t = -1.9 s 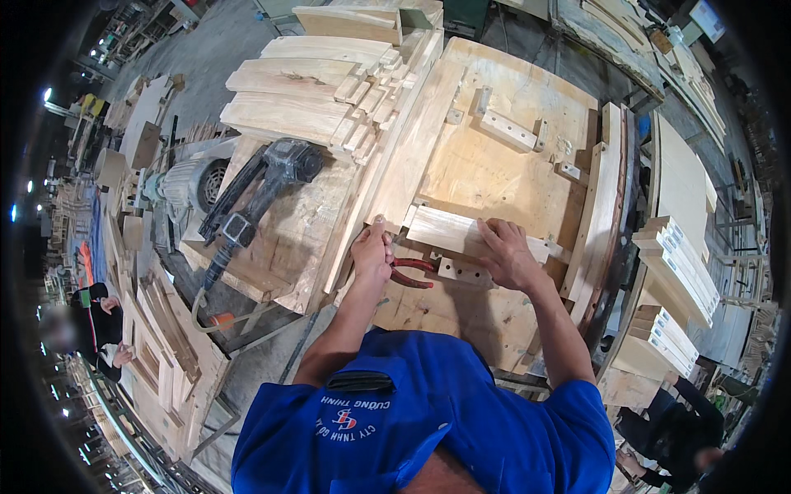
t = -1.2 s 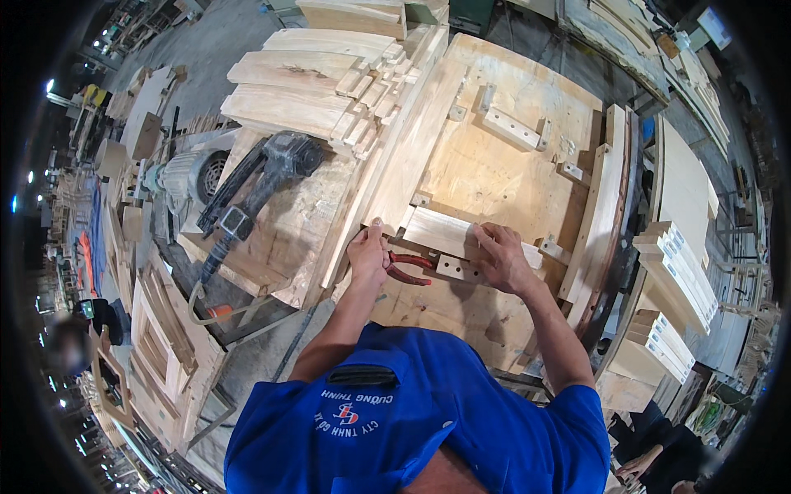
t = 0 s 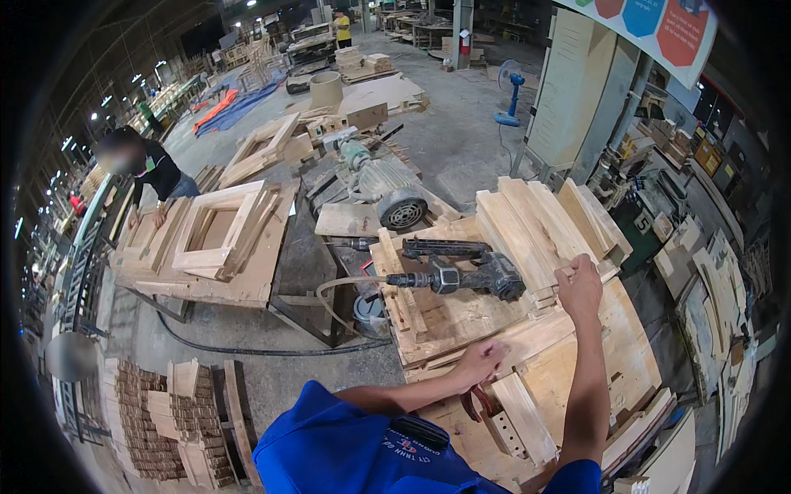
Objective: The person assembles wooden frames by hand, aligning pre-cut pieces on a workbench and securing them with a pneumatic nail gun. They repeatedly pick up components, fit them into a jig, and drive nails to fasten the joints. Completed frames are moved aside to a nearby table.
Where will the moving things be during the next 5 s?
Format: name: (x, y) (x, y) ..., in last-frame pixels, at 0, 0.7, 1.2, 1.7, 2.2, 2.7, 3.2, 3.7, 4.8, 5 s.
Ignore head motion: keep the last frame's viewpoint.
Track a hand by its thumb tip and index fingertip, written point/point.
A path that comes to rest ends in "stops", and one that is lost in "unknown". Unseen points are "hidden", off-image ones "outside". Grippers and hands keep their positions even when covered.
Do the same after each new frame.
short wooden rail with tenons: (559, 228) (608, 386) (594, 393) (616, 357) stops
left hand: (508, 350)/(509, 353) (557, 369)/(576, 356) (560, 357)/(584, 351) (550, 335)/(565, 319) (551, 336)/(564, 321) (549, 336)/(566, 321) (548, 337)/(563, 321) (576, 396)/(585, 384) outside outside
right hand: (559, 275)/(575, 265) (562, 407)/(577, 395) (574, 379)/(592, 364) (603, 357)/(616, 342) (602, 354)/(610, 340) (598, 345)/(607, 337) (592, 343)/(606, 335) (540, 429)/(540, 416) outside outside

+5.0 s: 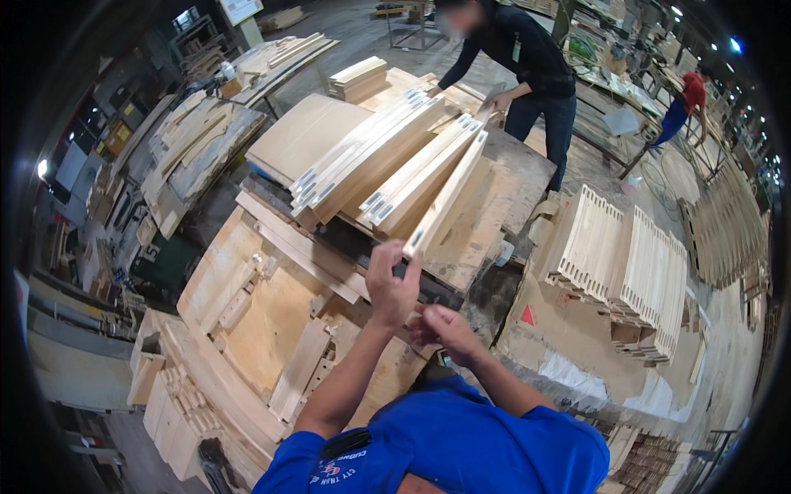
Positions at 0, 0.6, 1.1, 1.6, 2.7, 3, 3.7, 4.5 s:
long wooden stile with mortises: (447, 191) (395, 273) (285, 268) (290, 284) (296, 279) (297, 277) (293, 280) (287, 283)
left hand: (418, 259)/(406, 250) (382, 369)/(370, 350) (294, 271)/(300, 275) (300, 269)/(305, 276) (295, 269)/(298, 277) (291, 266)/(295, 274) stops
right hand: (429, 310)/(416, 312) (394, 322)/(395, 285) (317, 315)/(311, 277) (337, 347)/(325, 317) (316, 388)/(297, 355) stops

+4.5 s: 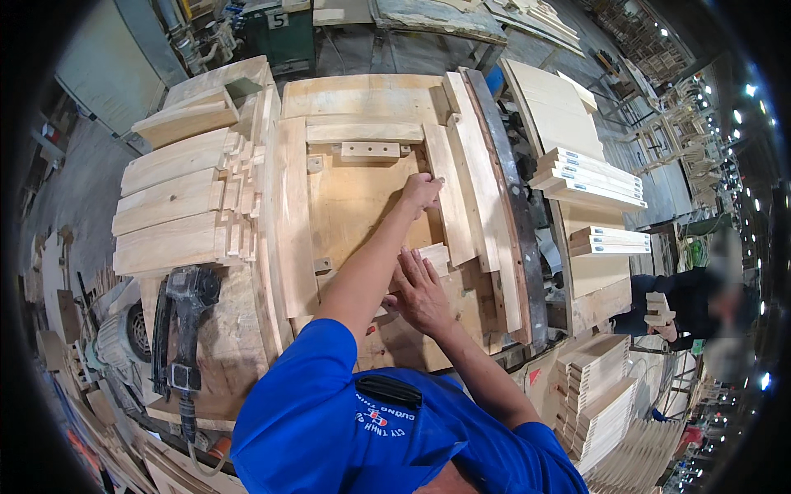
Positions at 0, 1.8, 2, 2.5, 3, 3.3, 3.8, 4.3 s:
short wooden rail with tenons: (395, 268) (378, 267) (379, 264) (378, 260) (387, 256) (387, 255) (388, 253) (363, 254)
left hand: (446, 177)/(444, 187) (388, 226)/(386, 227) (382, 248)/(382, 242) (375, 255)/(371, 242) (391, 306)/(382, 258) (390, 307)/(381, 260) (393, 307)/(382, 261) (201, 358)/(173, 328)
right hand: (386, 298)/(397, 259) (392, 306)/(383, 259) (392, 302)/(382, 257) (400, 300)/(385, 254) (421, 292)/(408, 248) (421, 295)/(408, 248) (423, 294)/(407, 246) (490, 272)/(494, 231)

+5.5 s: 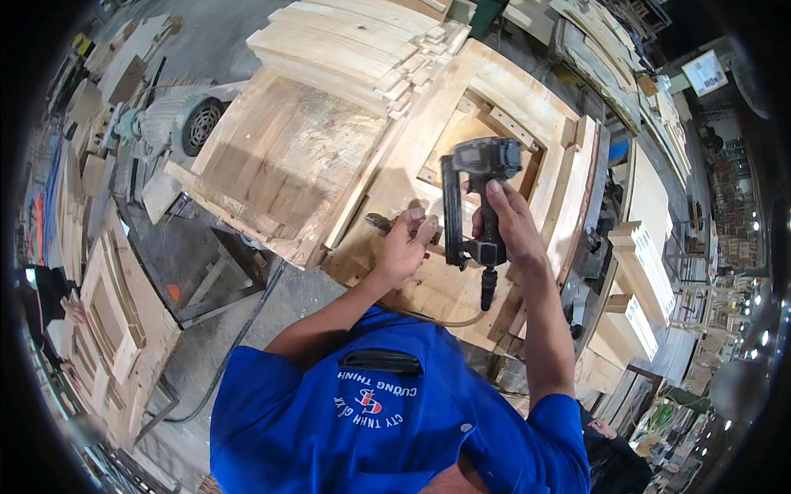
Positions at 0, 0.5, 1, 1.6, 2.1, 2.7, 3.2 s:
black pneumatic nail gun: (480, 191) (457, 198) (471, 179) (507, 92) (549, 128) (582, 183) (577, 170)
left hand: (441, 224)/(436, 217) (436, 224)/(440, 224) (453, 200)/(451, 196) (489, 105)/(489, 112) (527, 143)/(522, 143) (560, 192)/(550, 190) (559, 179)/(550, 183)
right hand: (490, 182)/(473, 191) (456, 175)/(444, 199) (475, 147)/(463, 171) (519, 68)/(501, 80) (564, 111)/(546, 121) (601, 171)/(580, 174) (595, 156)/(577, 161)

